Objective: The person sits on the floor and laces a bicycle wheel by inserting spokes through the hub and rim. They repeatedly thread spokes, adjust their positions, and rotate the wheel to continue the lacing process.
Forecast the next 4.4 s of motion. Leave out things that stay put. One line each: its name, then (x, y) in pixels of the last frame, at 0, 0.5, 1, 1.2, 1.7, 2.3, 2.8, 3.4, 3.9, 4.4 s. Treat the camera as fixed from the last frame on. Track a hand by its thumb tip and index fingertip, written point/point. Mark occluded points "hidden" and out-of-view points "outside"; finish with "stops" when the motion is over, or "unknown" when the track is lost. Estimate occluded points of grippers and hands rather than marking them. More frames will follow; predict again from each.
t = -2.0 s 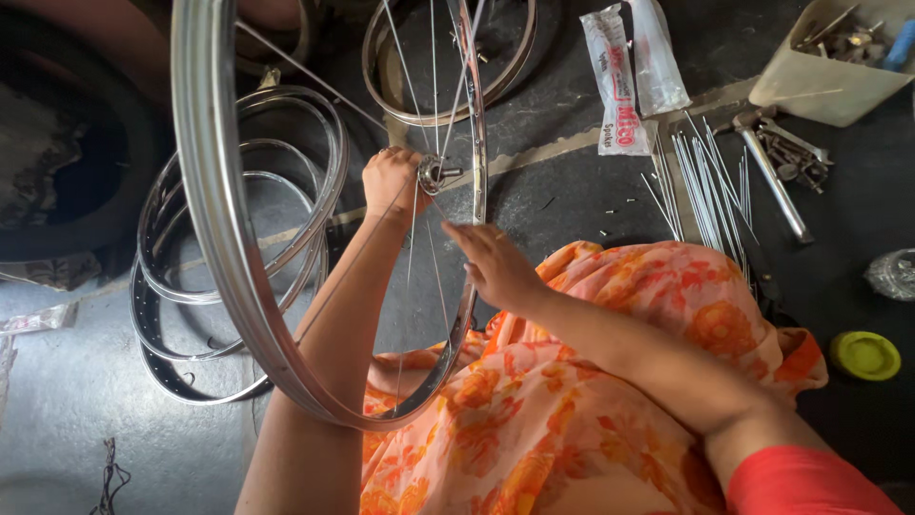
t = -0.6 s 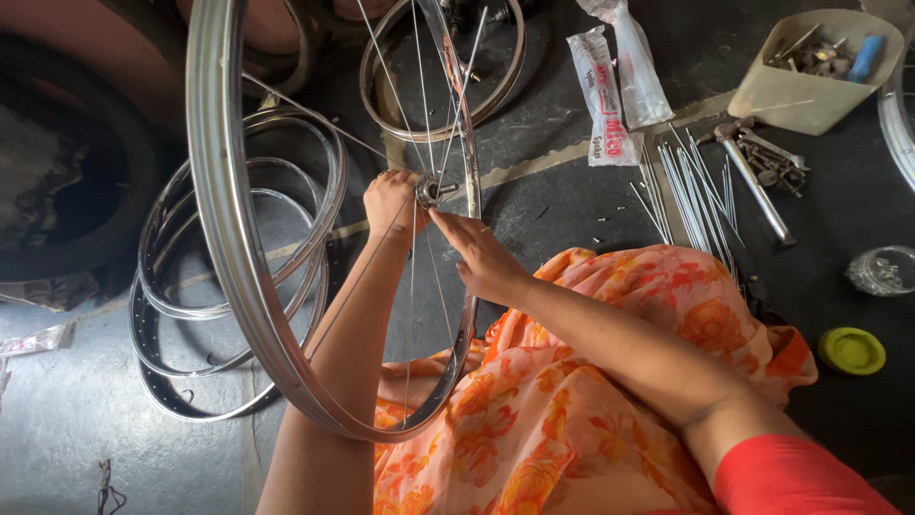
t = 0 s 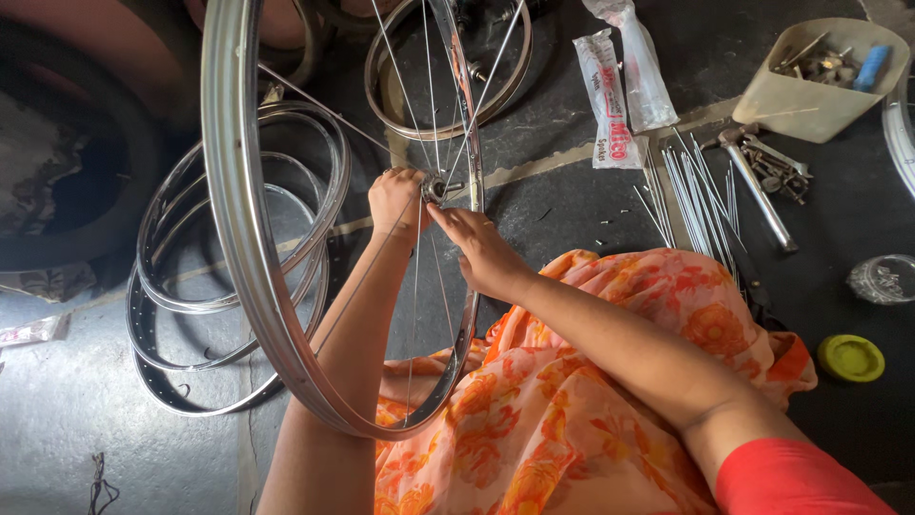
partly laced silver bicycle wheel: (375, 190) (380, 189) (379, 188) (378, 188) (378, 187) (405, 192) (413, 188) (408, 185) (406, 190) (396, 193)
left hand: (426, 200)/(422, 187) (434, 199)/(424, 190) (431, 194)/(423, 191) (429, 197)/(423, 193) (430, 200)/(422, 189) (435, 184)/(436, 175) (438, 183)/(438, 174) (436, 181)/(433, 180) (429, 179)/(427, 178) (422, 181)/(421, 180)
right hand: (465, 255)/(431, 203) (466, 256)/(434, 197) (466, 253)/(432, 194) (467, 253)/(430, 196) (468, 242)/(431, 191) (443, 258)/(413, 263) (418, 249)/(409, 236) (393, 246)/(387, 249) (385, 219)/(380, 216) (364, 227)/(357, 223)

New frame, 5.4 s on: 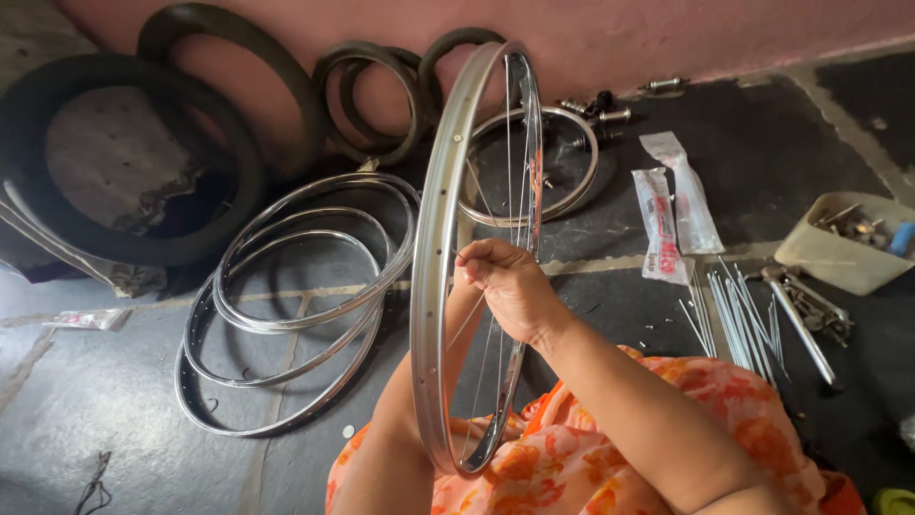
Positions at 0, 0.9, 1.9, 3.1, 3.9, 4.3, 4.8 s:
partly laced silver bicycle wheel: (478, 260) (489, 261) (469, 251) (473, 256) (465, 261) (460, 268) (447, 283)
left hand: (468, 230)/(478, 232) (430, 263)/(414, 211) (421, 292)/(413, 235) (442, 286)/(470, 271) (450, 293)/(450, 297) (429, 292)/(440, 296) (399, 327)/(413, 341)
right hand: (471, 265)/(466, 257) (471, 269)/(470, 256) (426, 268)/(426, 256) (455, 278)/(456, 264) unknown

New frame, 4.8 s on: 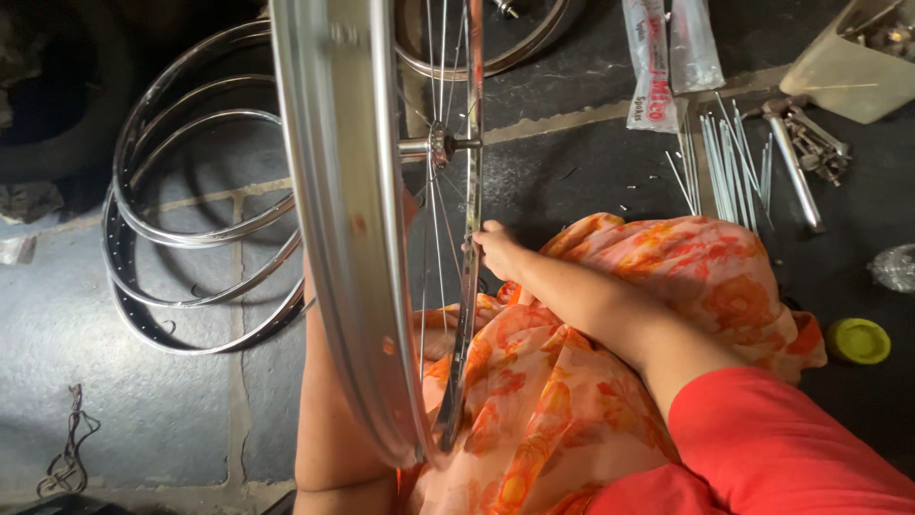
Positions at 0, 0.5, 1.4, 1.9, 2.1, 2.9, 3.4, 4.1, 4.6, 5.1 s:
partly laced silver bicycle wheel: (400, 157) (355, 163) (344, 175) (323, 188) (314, 184) (345, 184) (357, 201) (341, 182) (364, 180) (397, 177)
left hand: (347, 229)/(368, 239) (269, 315)/(304, 319) (185, 376)/(242, 362) (188, 393)/(250, 372) (193, 401)/(256, 379) (265, 441)/(306, 416) (329, 320)/(316, 330) (318, 315)/(315, 322) (328, 415)/(359, 398) (369, 357)/(403, 346)
right hand: (469, 231)/(465, 227) (486, 216)/(493, 199) (480, 211)/(481, 198) (479, 291)/(478, 285) (477, 293)/(478, 285) (464, 72)/(459, 55) (476, 62)/(474, 58) outside outside unknown

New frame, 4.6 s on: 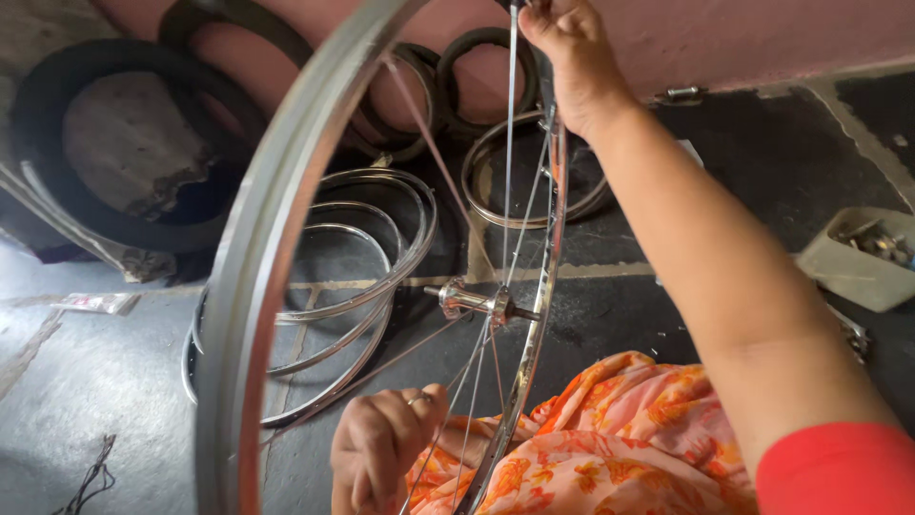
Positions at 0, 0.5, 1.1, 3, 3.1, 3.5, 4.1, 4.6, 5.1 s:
partly laced silver bicycle wheel: (436, 286) (466, 285) (452, 286) (439, 284) (441, 282) (444, 282) (409, 331) (422, 325) (457, 284)
left hand: (356, 496)/(382, 493) (412, 436)/(439, 440) (432, 367)/(460, 376) (284, 432)/(319, 431) (267, 437)/(302, 445) (290, 423)/(323, 437) (327, 368)/(354, 401) (403, 339)/(388, 349) (428, 287)/(423, 305)

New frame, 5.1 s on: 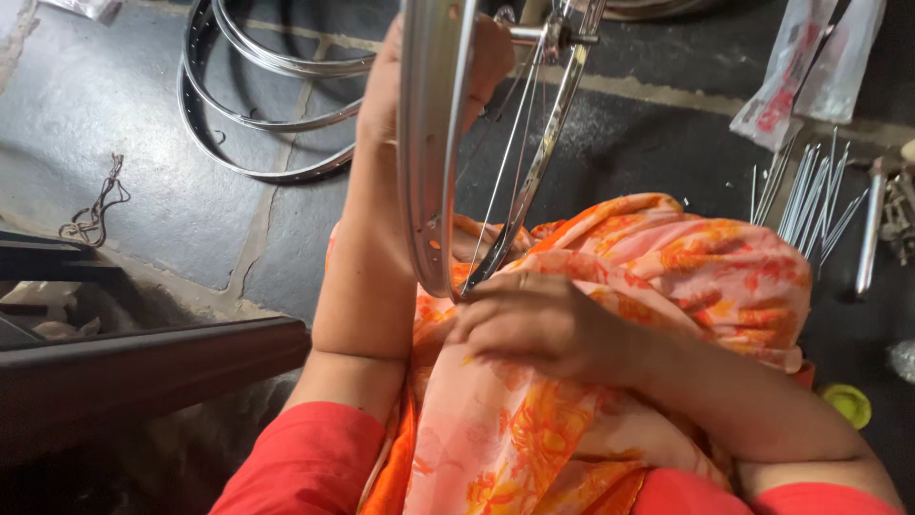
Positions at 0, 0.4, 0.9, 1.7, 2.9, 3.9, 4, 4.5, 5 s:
partly laced silver bicycle wheel: (497, 64) (525, 21) outside (566, 24) (575, 31) (579, 32) (585, 33) (578, 40) (559, 48)
left hand: (460, 59)/(449, 85) (516, 16)/(530, 8) outside outside outside (593, 25)/(591, 53) (597, 29)/(590, 59) (592, 43)/(597, 62) (593, 57)/(608, 75)
right hand: (486, 352)/(478, 339) (501, 295)/(489, 284) (562, 254)/(539, 241) (675, 230)/(677, 224) (629, 243)/(634, 244) (641, 253)/(646, 254) (641, 257)/(645, 257) (628, 263)/(631, 262) (620, 288)/(624, 287)

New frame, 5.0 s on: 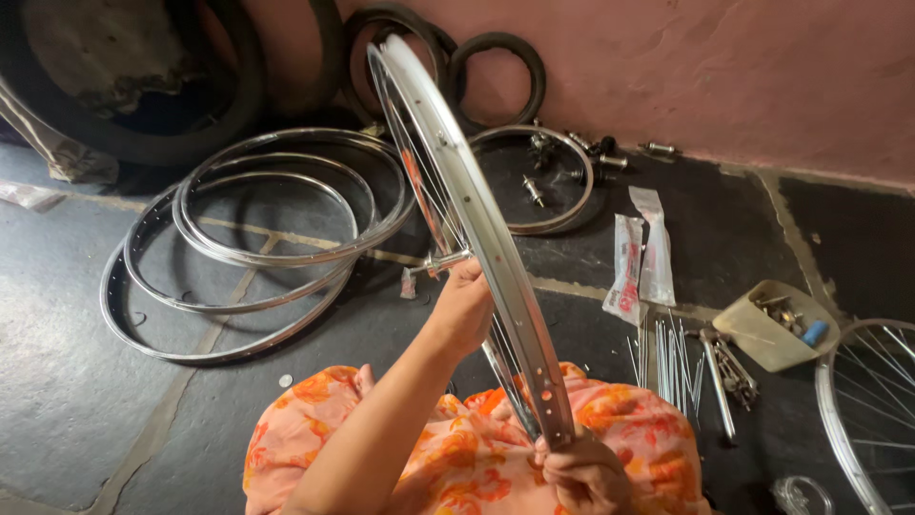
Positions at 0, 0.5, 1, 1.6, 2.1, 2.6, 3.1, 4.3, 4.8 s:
partly laced silver bicycle wheel: (472, 250) (475, 238) (469, 244) (470, 243) (466, 239) (474, 243) (499, 243) stops
left hand: (498, 258)/(510, 270) (476, 255)/(495, 260) (481, 248)/(485, 266) (485, 239)/(498, 251) (493, 237)/(502, 254) (500, 241)/(514, 252) (510, 222)/(515, 242) (533, 198)/(546, 181) (531, 194)/(542, 193)
right hand: (549, 456)/(552, 454) (526, 436)/(535, 439) (530, 433)/(538, 432) (533, 428)/(541, 426) (518, 444)/(526, 441) (575, 428)/(580, 422) (551, 171)/(542, 158) (541, 180)/(543, 172) (539, 202)/(536, 196)

